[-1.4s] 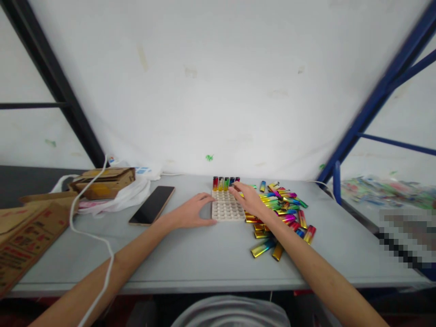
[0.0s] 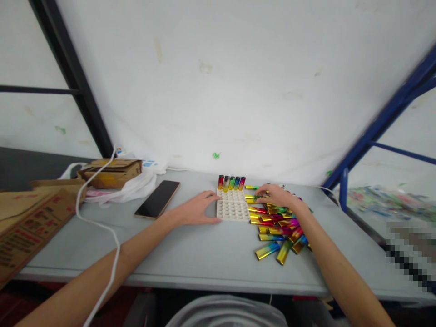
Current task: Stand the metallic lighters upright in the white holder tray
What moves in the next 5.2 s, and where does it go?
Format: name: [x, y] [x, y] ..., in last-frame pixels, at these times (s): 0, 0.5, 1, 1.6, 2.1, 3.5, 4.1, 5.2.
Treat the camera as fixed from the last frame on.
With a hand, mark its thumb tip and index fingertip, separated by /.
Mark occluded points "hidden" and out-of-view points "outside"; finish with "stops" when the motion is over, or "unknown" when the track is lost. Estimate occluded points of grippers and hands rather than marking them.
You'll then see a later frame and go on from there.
green-gold metallic lighter: [253, 197] [254, 195] [260, 185] [256, 187] hidden [232, 184] stops
green-gold metallic lighter: [251, 188] [251, 188] [251, 188] [251, 188] [251, 188] [251, 188] [251, 188] [260, 179]
right hand: [257, 199]/[256, 196] [256, 197]/[255, 195] [260, 177]/[257, 182] [250, 183]/[258, 194] unknown

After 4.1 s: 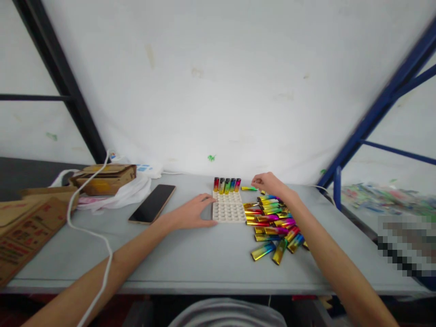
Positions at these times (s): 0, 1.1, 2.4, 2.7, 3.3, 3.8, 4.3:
green-gold metallic lighter: [249, 189] [254, 180] [230, 190] stops
blue-gold metallic lighter: [265, 189] [265, 189] [265, 189] [265, 189] [265, 188] [259, 184] [256, 183]
right hand: [251, 185]/[251, 187] [254, 175]/[251, 178] [230, 186]/[235, 194] [226, 190]/[230, 194] [267, 182]/[267, 183] [254, 179]/[254, 181] [248, 178]/[251, 191]

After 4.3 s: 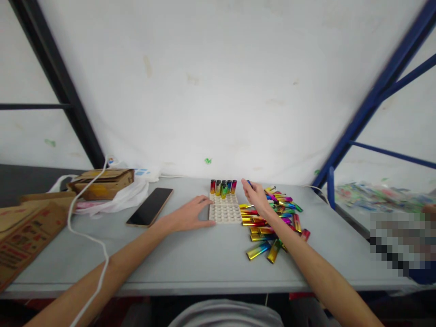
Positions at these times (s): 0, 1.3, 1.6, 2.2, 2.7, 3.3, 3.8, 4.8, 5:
blue-gold metallic lighter: [250, 184] [232, 188] stops
magenta-gold metallic lighter: hidden [270, 190] [270, 190] [270, 189] [270, 188] [270, 188] [253, 178] [239, 194] [240, 193]
right hand: [243, 180]/[247, 192] [233, 187]/[237, 193] [229, 188]/[232, 194] [262, 189]/[261, 191] [268, 193]/[265, 190] [267, 191]/[266, 194] [259, 178]/[261, 181] [239, 182]/[238, 199] unknown

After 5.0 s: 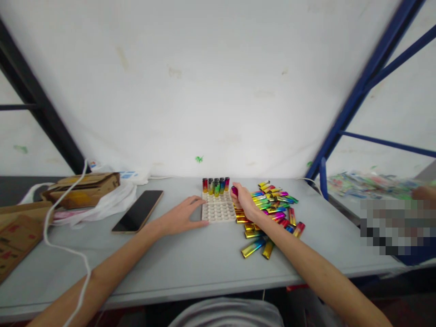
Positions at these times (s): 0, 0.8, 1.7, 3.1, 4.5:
gold metallic lighter: hidden hidden [247, 192] [232, 189] [209, 190]

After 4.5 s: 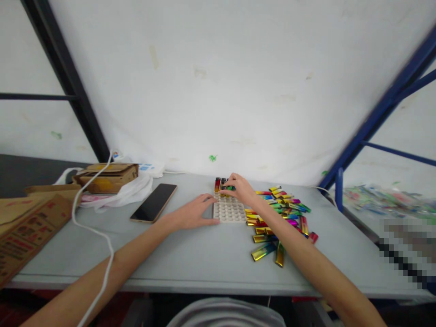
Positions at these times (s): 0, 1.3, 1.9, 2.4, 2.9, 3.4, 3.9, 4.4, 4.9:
pink-gold metallic lighter: hidden [274, 210] [255, 192] [251, 190] [253, 190] [253, 186] [220, 189] stops
right hand: [220, 192]/[223, 189] [266, 216]/[264, 216] [259, 195]/[254, 193] [251, 184]/[246, 193] [245, 188]/[252, 199] [246, 182]/[249, 193] [215, 187]/[224, 191] [216, 188]/[220, 186] [221, 184]/[223, 187]

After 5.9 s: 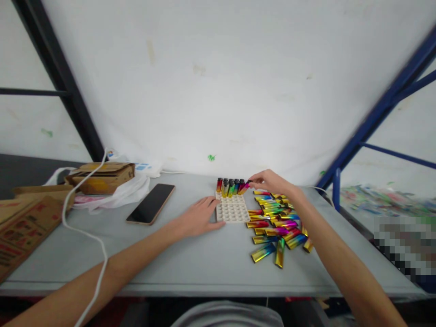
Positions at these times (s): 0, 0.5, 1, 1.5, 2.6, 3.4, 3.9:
blue-gold metallic lighter: [261, 192] [261, 192] [261, 192] [262, 193] [253, 193] [244, 186] [238, 189]
right hand: [251, 185]/[250, 189] [247, 187]/[246, 189] [258, 190]/[259, 191] [267, 197]/[264, 196] [248, 182]/[251, 198] [242, 190]/[242, 189] [236, 192]/[236, 188]

